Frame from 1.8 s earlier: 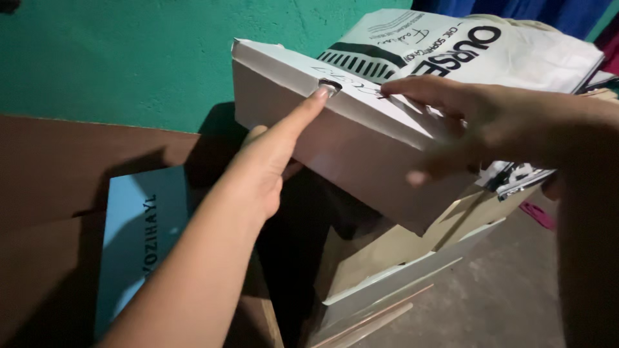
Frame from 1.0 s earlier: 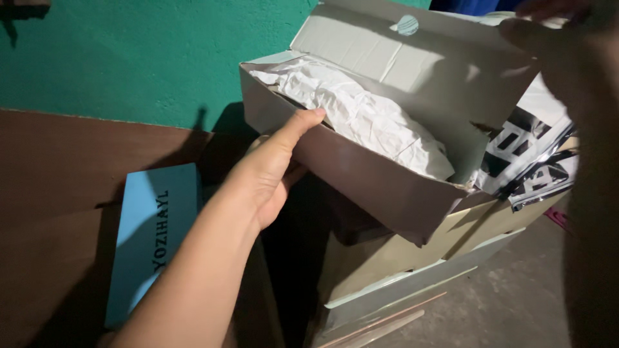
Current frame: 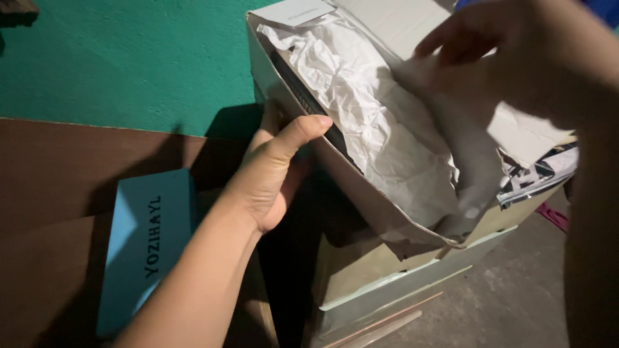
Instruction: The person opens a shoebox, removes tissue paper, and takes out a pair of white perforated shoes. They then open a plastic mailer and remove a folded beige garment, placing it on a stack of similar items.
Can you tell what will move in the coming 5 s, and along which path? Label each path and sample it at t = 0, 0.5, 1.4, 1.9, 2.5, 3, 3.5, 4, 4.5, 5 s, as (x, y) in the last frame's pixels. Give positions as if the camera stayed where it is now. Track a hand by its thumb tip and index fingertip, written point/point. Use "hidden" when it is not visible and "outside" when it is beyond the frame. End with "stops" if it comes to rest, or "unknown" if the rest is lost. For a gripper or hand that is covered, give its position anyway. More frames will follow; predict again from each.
white cardboard shoebox: (368, 135) (370, 158) (369, 182) (369, 182) (369, 182) (380, 166) (428, 161) (407, 166) (403, 176) (408, 182)
white tissue paper: (368, 111) (355, 133) (365, 147) (379, 123) (377, 102) (370, 119) (353, 108) (370, 101) (363, 105) (373, 106)
white perforated shoe: (311, 106) hidden hidden (362, 161) (362, 161) (362, 161) (373, 179) (370, 179) (369, 182) (371, 184)
left hand: (319, 123)/(326, 114) (336, 149)/(321, 148) (336, 151)/(335, 150) (357, 87)/(353, 62) (295, 14)/outside (262, 103)/(254, 104) (235, 70)/(217, 57) (193, 57)/(218, 78) (184, 55)/(212, 85) (179, 58)/(213, 75)
right hand: (436, 81)/(438, 54) (373, 131)/(380, 102) (383, 123)/(395, 95) (393, 138)/(390, 100) (427, 99)/(424, 94) (457, 39)/(417, 32) (380, 121)/(381, 85) (417, 63)/(415, 81) (357, 74)/(365, 79) (384, 68)/(407, 89)

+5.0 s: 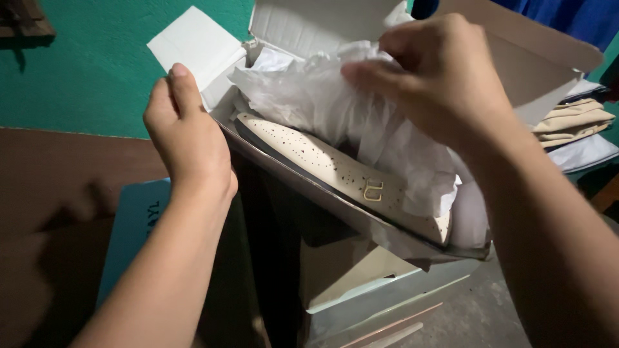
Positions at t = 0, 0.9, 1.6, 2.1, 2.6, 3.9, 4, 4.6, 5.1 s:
white cardboard shoebox: (356, 162) (359, 164) (363, 156) (371, 170) (360, 179) (369, 164) (369, 162) (393, 164) (396, 182)
white tissue paper: (358, 111) (323, 114) (339, 79) (335, 64) (406, 137) hidden hidden (358, 63) (358, 70)
white perforated shoe: (343, 177) (339, 146) (359, 121) (356, 118) (347, 124) (356, 100) (359, 94) (376, 125) (372, 129)
left hand: (175, 67)/(207, 82) (222, 90)/(214, 90) (230, 103)/(209, 69) (321, 24)/(263, 69) (320, 46)/(244, 48) (331, 18)/(247, 18) (329, 41)/(247, 23) (311, 109)/(268, 84) (292, 117)/(268, 51)
right hand: (365, 75)/(388, 95) (354, 151)/(369, 164) (383, 85)/(366, 103) (373, 74)/(341, 90) (365, 92)/(331, 86) (375, 72)/(363, 92) (384, 60)/(373, 105) (366, 87)/(378, 85) (367, 92)/(381, 101)

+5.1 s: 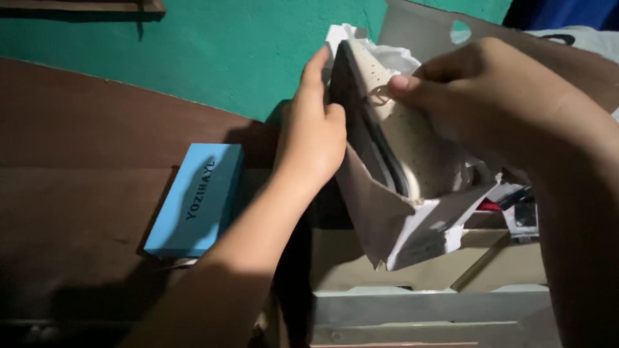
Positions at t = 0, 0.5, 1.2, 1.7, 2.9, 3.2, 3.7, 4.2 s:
white cardboard shoebox: (406, 174) (401, 169) (452, 171) stops
white tissue paper: (401, 68) hidden hidden (444, 117) (434, 84) (428, 93) (434, 109) (495, 47)
white perforated shoe: (392, 121) (429, 82) (426, 119) (361, 101) (312, 101) (326, 99) (344, 99) (424, 73)
left hand: (332, 104)/(321, 43) (356, 86)/(345, 68) (413, 19)/(406, 59) (347, 21)/(375, 37) (244, 9)/(312, 27) (260, 5)/(325, 28) outside/(357, 18) outside
right hand: (401, 88)/(419, 100) (453, 15)/(424, 47) (437, 45)/(397, 68) (431, 74)/(457, 64) (520, 17)/(508, 14) (484, 30)/(481, 42) (454, 103)/(477, 52) (513, 46)/(498, 58)

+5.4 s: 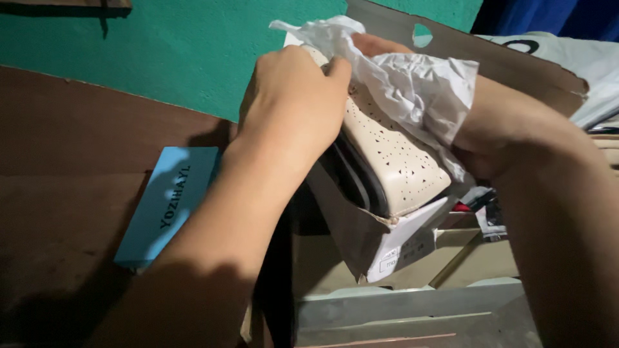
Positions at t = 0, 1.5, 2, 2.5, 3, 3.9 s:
white tissue paper: (401, 82) (347, 129) (359, 130) (360, 135) (348, 137) (353, 127)
left hand: (341, 65)/(317, 89) (303, 104)/(290, 71) (344, 83)/(338, 77) (322, 79)/(304, 81) (313, 88)/(295, 95) (328, 123)/(310, 101)
right hand: (409, 82)/(390, 42) (361, 168)/(363, 110) (382, 172)/(369, 106) (381, 208)/(348, 102) (380, 202)/(343, 180) (354, 191)/(322, 145)

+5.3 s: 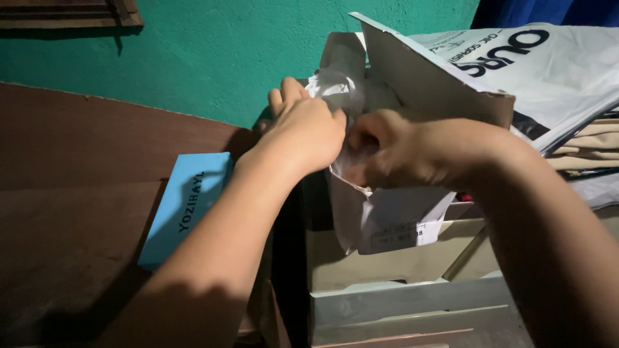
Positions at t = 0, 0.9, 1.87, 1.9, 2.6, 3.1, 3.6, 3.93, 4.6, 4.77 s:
white tissue paper: (343, 111) (360, 122) (359, 121) (360, 121) (367, 140) (359, 133) (357, 145) (362, 140) (370, 118) (373, 111)
left hand: (340, 114)/(318, 127) (327, 120)/(323, 101) (321, 122)/(320, 119) (321, 122)/(320, 118) (350, 102)/(356, 86) (347, 106)/(341, 103) (359, 116)/(353, 96) (351, 102)/(353, 103) (371, 149)/(351, 99) (383, 158)/(358, 117)
right hand: (340, 177)/(353, 137) (370, 135)/(368, 84) (358, 165)/(358, 116) (361, 166)/(363, 114) (379, 179)/(356, 134) (368, 171)/(347, 163) (368, 158)/(369, 135) (406, 139)/(407, 136) (406, 141)/(408, 129) (400, 139)/(403, 106)

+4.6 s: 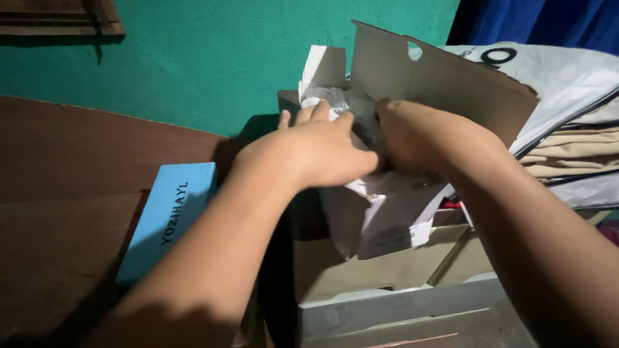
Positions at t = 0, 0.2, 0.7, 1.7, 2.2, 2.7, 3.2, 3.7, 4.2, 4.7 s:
white tissue paper: (360, 130) (364, 123) (364, 121) (361, 114) (366, 117) (376, 137) (373, 137) (366, 136) (363, 139) (362, 144)
left hand: (363, 159)/(341, 112) (374, 168)/(349, 129) (383, 164)/(348, 142) (377, 170)/(345, 136) (378, 189)/(351, 116) (370, 191)/(334, 142) (353, 181)/(344, 136) (350, 125)/(334, 103) (345, 116)/(324, 119) (331, 143)/(323, 121)
right hand: (395, 152)/(396, 141) (389, 150)/(391, 119) (388, 138)/(374, 99) (384, 126)/(367, 102) (380, 128)/(370, 106) (414, 175)/(414, 160) (395, 180)/(409, 174) (383, 149)/(386, 121) (367, 172)/(368, 148) (349, 148)/(350, 104)

